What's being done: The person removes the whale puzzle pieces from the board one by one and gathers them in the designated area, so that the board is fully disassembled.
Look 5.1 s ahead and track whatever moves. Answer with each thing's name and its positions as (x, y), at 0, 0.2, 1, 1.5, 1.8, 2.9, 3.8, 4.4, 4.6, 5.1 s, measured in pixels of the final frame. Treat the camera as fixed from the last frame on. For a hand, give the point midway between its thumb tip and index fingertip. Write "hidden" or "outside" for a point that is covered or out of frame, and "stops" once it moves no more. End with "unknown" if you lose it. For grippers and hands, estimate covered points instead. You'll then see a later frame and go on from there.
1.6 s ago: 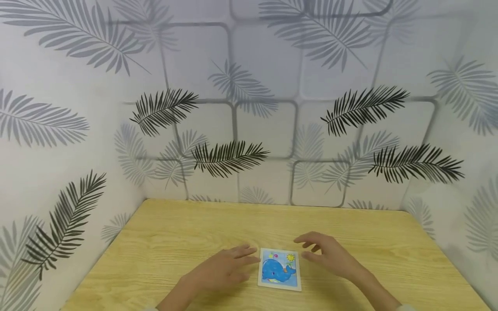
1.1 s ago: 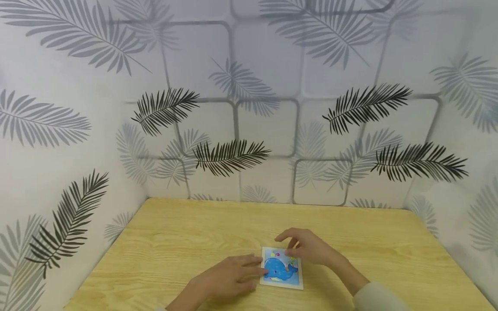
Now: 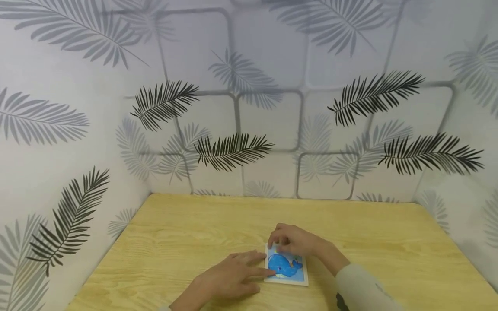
light blue corner puzzle piece: (273, 251) (273, 251) (273, 250) (273, 249) (275, 248) (318, 241) (321, 252) stops
right hand: (272, 241) (272, 241) (271, 241) (272, 240) (275, 239) (313, 230) (304, 239) (282, 246) stops

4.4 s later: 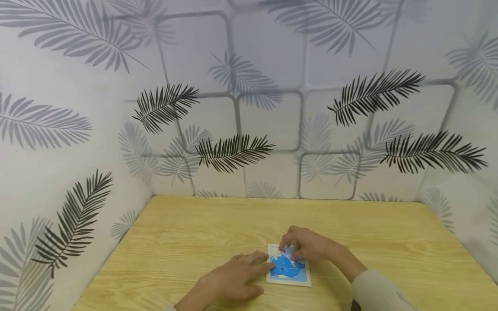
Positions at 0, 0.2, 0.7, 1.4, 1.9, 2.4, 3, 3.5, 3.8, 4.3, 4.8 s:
puzzle piece with pink spot: (286, 251) (286, 250) (285, 248) (286, 248) (302, 237) (328, 241) (338, 250) stops
right hand: (284, 247) (283, 247) (283, 245) (281, 239) (297, 228) (323, 232) (332, 242) (316, 231) (304, 234) (292, 243) (293, 245)

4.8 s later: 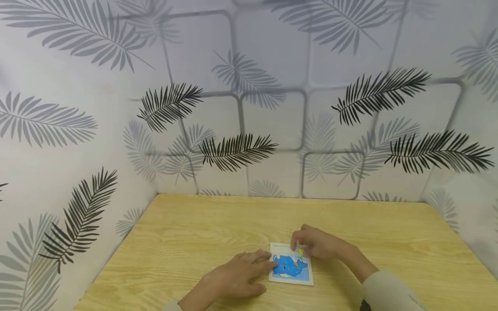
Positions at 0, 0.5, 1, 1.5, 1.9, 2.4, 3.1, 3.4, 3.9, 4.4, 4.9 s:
puzzle piece with yellow sun: (301, 251) (301, 252) (300, 249) (306, 247) (321, 242) (351, 245) (362, 251) stops
right hand: (296, 244) (296, 245) (298, 241) (299, 238) (312, 233) (339, 233) (349, 242) (346, 237) (320, 234) (289, 245) (279, 249)

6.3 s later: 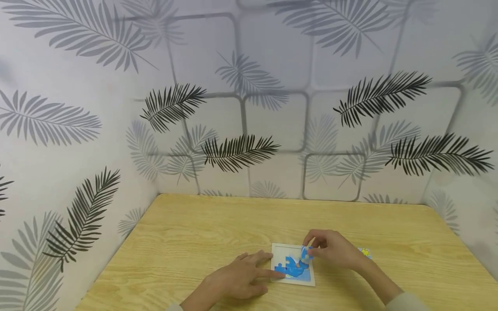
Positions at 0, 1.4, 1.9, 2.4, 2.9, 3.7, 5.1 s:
blue whale head puzzle piece: (306, 256) (332, 267) stops
blue whale body puzzle piece: (292, 263) (292, 263) (292, 263) (292, 263) (292, 262) (294, 259) (305, 259)
right hand: (303, 243) (327, 258) (312, 245) (294, 252) (289, 252) (290, 251) (300, 247)

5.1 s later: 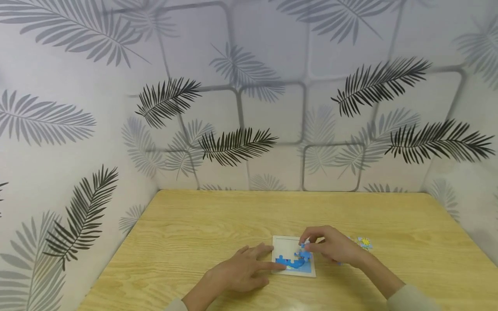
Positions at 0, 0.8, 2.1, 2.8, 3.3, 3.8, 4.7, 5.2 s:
blue whale body puzzle piece: (304, 251) (349, 257) (351, 261) stops
blue whale tail puzzle piece: (303, 256) (303, 256) (303, 256) (303, 256) (302, 256) (302, 252) (347, 251) (369, 258)
right hand: (300, 239) (338, 243) (322, 241) (297, 247) (297, 248) (299, 241) (338, 238) (356, 244)

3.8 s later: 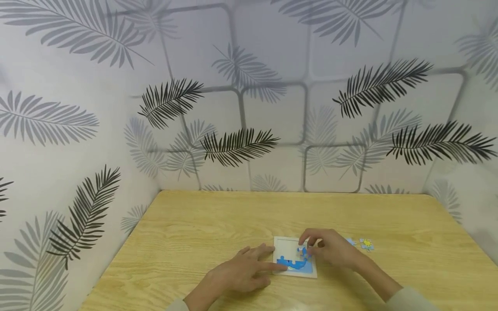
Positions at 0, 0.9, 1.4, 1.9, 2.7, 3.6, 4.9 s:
blue whale tail puzzle piece: (304, 252) (349, 252) (370, 258) (373, 261) hidden (374, 262) (374, 262)
right hand: (300, 241) (339, 239) (357, 244) (359, 248) (312, 246) (278, 253) (279, 252)

